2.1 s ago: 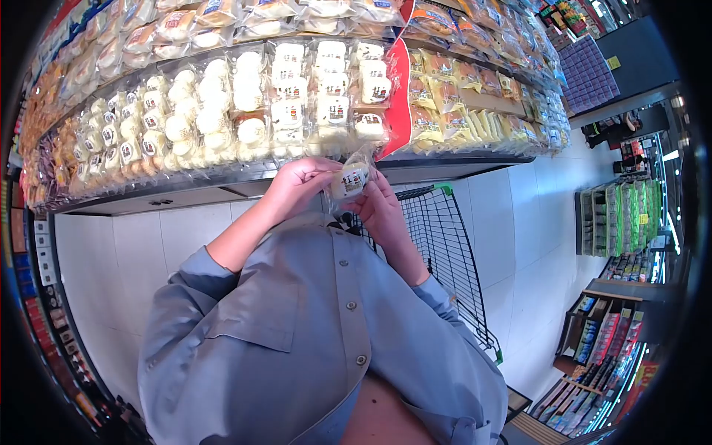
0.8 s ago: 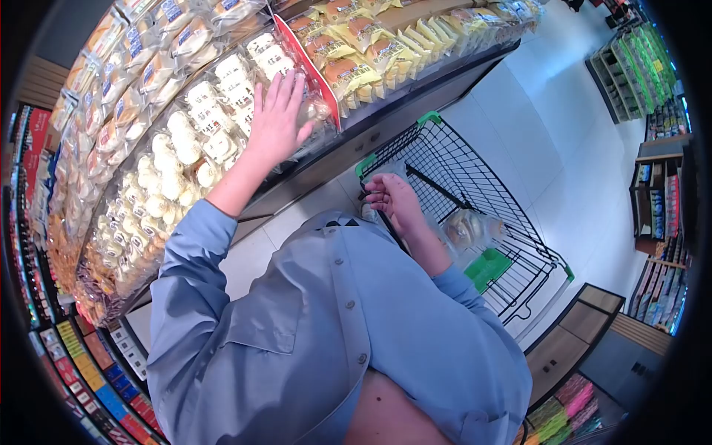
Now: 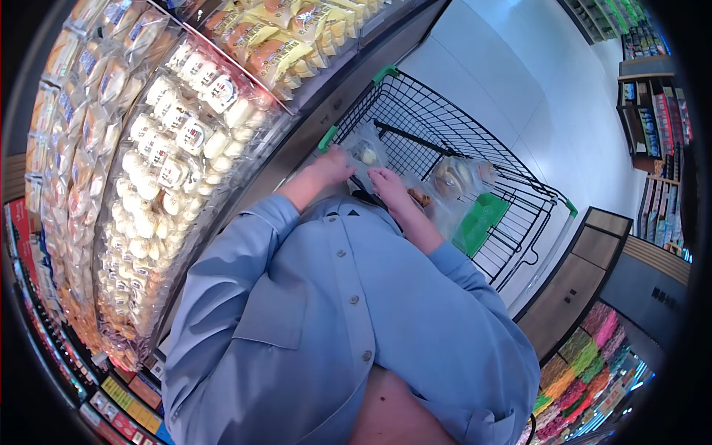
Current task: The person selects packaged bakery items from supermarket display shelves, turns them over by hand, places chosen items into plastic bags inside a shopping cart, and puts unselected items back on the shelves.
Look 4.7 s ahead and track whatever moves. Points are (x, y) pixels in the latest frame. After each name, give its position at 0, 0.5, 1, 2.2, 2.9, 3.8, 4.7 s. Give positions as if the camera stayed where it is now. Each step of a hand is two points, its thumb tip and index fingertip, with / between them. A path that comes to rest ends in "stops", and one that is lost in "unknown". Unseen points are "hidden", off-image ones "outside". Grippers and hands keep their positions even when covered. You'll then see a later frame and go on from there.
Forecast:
round white bun in clear wrapper: (366, 156) hidden hidden (288, 188) (272, 186) (264, 190) (150, 221)
clear plastic bag: (365, 150) (372, 155) (378, 165) (347, 176) stops
left hand: (352, 169)/(346, 155) (376, 194)/(387, 171) (363, 197)/(370, 173) (274, 198)/(278, 189) (249, 202)/(245, 193) (253, 212)/(239, 180) (161, 230)/(134, 220)
right hand: (371, 172)/(366, 174) (368, 177)/(369, 173) (372, 170)/(375, 161) (290, 163)/(277, 169) (282, 174)/(269, 163) (264, 184)/(254, 168) (264, 167)/(255, 173)

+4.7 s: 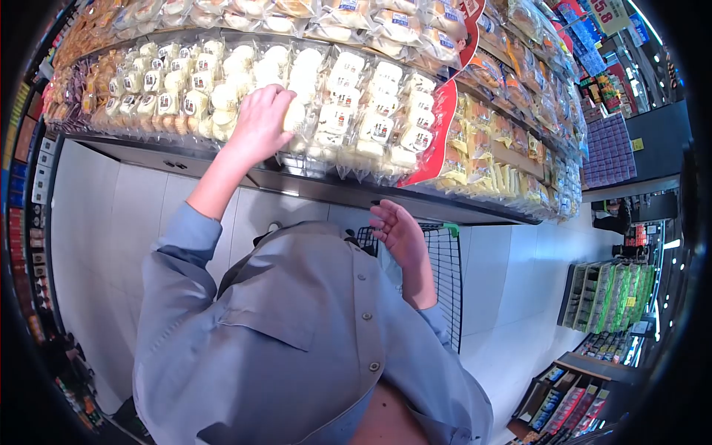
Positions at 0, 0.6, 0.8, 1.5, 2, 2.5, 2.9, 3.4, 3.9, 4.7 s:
black wire shopping cart with green corners: (438, 278) (438, 278) (438, 278) (428, 298) (423, 259) (428, 253) (424, 265) (408, 280) (409, 334) (404, 370)
left hand: (288, 130)/(294, 96) (293, 124)/(297, 90) (288, 124)/(295, 93) (243, 256)/(239, 250) (250, 224)/(249, 220) (240, 238)/(236, 235) (231, 239)/(229, 237) (225, 240)/(224, 237) (227, 277)/(225, 272) (228, 290)/(228, 280)
right hand: (400, 209)/(382, 201) (404, 231)/(390, 227) (404, 232)/(392, 228) (367, 276)/(381, 262) (375, 268)/(388, 254) (376, 253)/(388, 240) (367, 247)/(380, 235) (370, 271)/(387, 259) (360, 302)/(379, 291) (333, 343)/(340, 339)

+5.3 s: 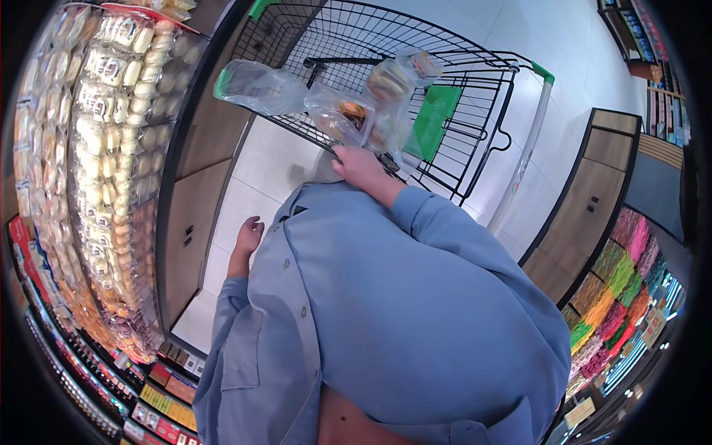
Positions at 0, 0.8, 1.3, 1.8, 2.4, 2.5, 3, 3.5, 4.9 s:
black wire shopping cart with green corners: (389, 95) (407, 97) (407, 97) (407, 97) (407, 97) (407, 97) (407, 97) (407, 97) (284, 142)
clear plastic bag: (261, 88) (261, 88) (265, 85) (302, 83) (390, 106) (396, 112) (408, 146) stops
clear plastic bag with green print: (386, 129) (385, 126) (393, 131) (402, 131) (498, 82) (495, 78) (358, 73) (290, 93) (277, 127)
golden bread in clear wrapper with red label: hidden hidden hidden hidden (463, 87) (461, 79) (331, 80) hidden hidden
left hand: (262, 224)/(257, 218) (265, 183)/(264, 169) (287, 119)/(275, 114) (360, 107)/(358, 85) (411, 167)/(404, 176) (415, 173)/(405, 181) (359, 155)/(365, 145) (296, 291)/(293, 291) (289, 289)/(290, 285)
right hand: (335, 162)/(338, 155) (398, 140)/(399, 140) (413, 126)/(414, 127) (424, 127)/(421, 127) (545, 89)/(537, 80) (548, 76)/(543, 67) (390, 39)/(390, 34) (288, 78)/(280, 79) (301, 152)/(308, 141)

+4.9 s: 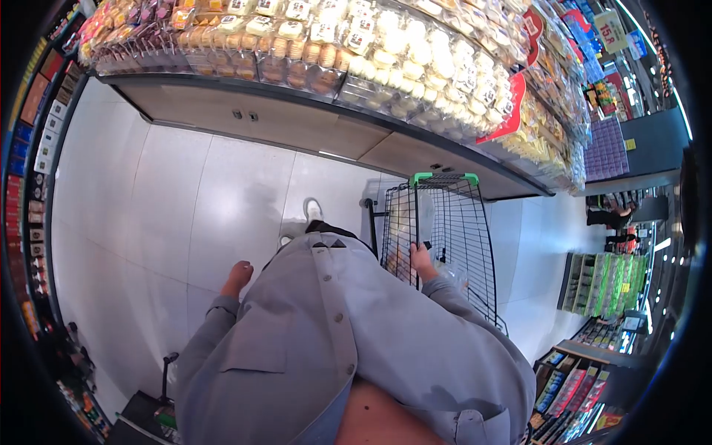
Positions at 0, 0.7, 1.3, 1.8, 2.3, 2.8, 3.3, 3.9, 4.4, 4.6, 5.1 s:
black wire shopping cart with green corners: (443, 239) (432, 205) (429, 185) (407, 190) (369, 189) (351, 206) (351, 196) (352, 210) stops
clear plastic bag with green print: (402, 217) (402, 217) (402, 217) (402, 217) (402, 217) (402, 217) (402, 217) (302, 173) (304, 166) (305, 161) (309, 152)
left hand: (250, 265)/(248, 263) (237, 251)/(232, 248) (239, 174)/(236, 171) (214, 160)/(212, 159) (175, 167)/(175, 168) (174, 158)/(176, 157) (222, 129)/(228, 127) (292, 153)/(284, 147) (285, 129)/(288, 125) (279, 133)/(284, 128) (270, 133)/(284, 126)
right hand: (411, 243)/(414, 243) (389, 201)/(391, 207) (382, 183)/(382, 189) (357, 175)/(357, 183) (321, 173)/(332, 179) (301, 197)/(308, 206) (295, 169)/(312, 174) (304, 185)/(303, 188) (293, 193)/(292, 197) (298, 177)/(299, 182) (300, 142)/(301, 139)

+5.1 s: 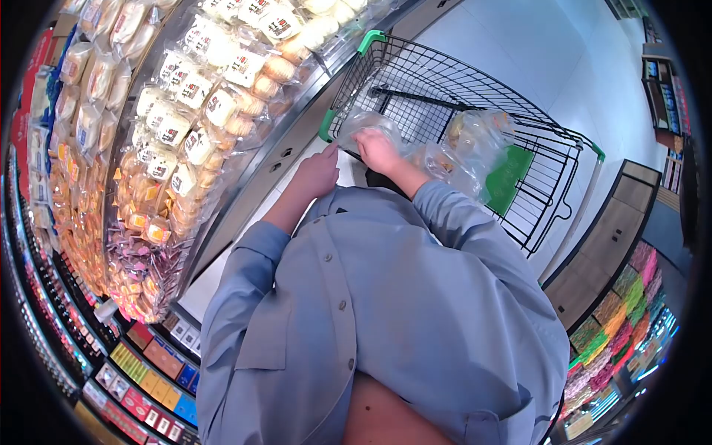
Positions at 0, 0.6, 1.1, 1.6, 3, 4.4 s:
golden bread in clear wrapper with red label: hidden hidden (356, 145) (270, 194) (190, 183) (55, 136)
left hand: (336, 173)/(334, 152) (336, 173)/(333, 148) (316, 184)/(313, 166) (268, 189)/(270, 169) (189, 182)/(211, 164) (150, 236)/(154, 221)
right hand: (360, 142)/(355, 138) (379, 131)/(379, 125) (379, 136)/(383, 141) (314, 158)/(313, 162) (216, 194)/(208, 146) (60, 117)/(79, 92)

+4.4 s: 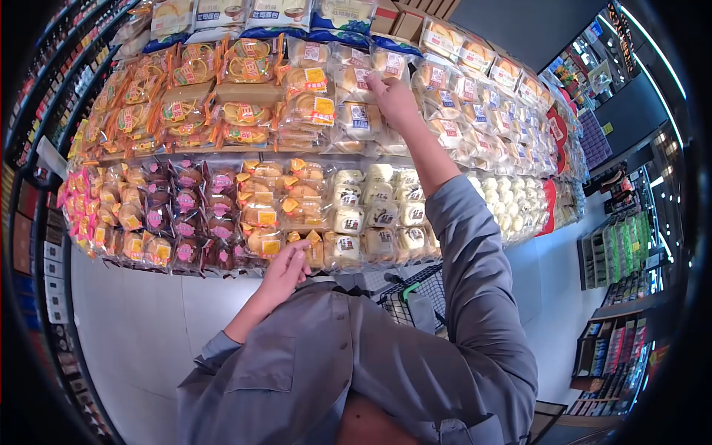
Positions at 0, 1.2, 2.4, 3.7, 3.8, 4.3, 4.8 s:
clear plastic bag with green print: (421, 311) (421, 311) (444, 312) (500, 316) (500, 316) hidden hidden
golden bread in clear wrapper with red label: (358, 78) (412, 96) hidden hidden hidden hidden hidden
white square cake in labeled clear wrapper: hidden hidden hidden (450, 309) (444, 305) (431, 290) (401, 285)
left hand: (302, 254)/(309, 245) (413, 172)/(424, 131) (436, 325)/(439, 320) (447, 309)/(441, 307) (442, 301)/(439, 299) (424, 305)/(424, 286) (395, 288)/(393, 279)
right hand: (371, 79)/(382, 92) (439, 279)/(434, 277) (410, 314)/(407, 312) (462, 312)/(462, 306) (454, 307)/(449, 301) (432, 305)/(429, 302) (414, 291)/(414, 290)

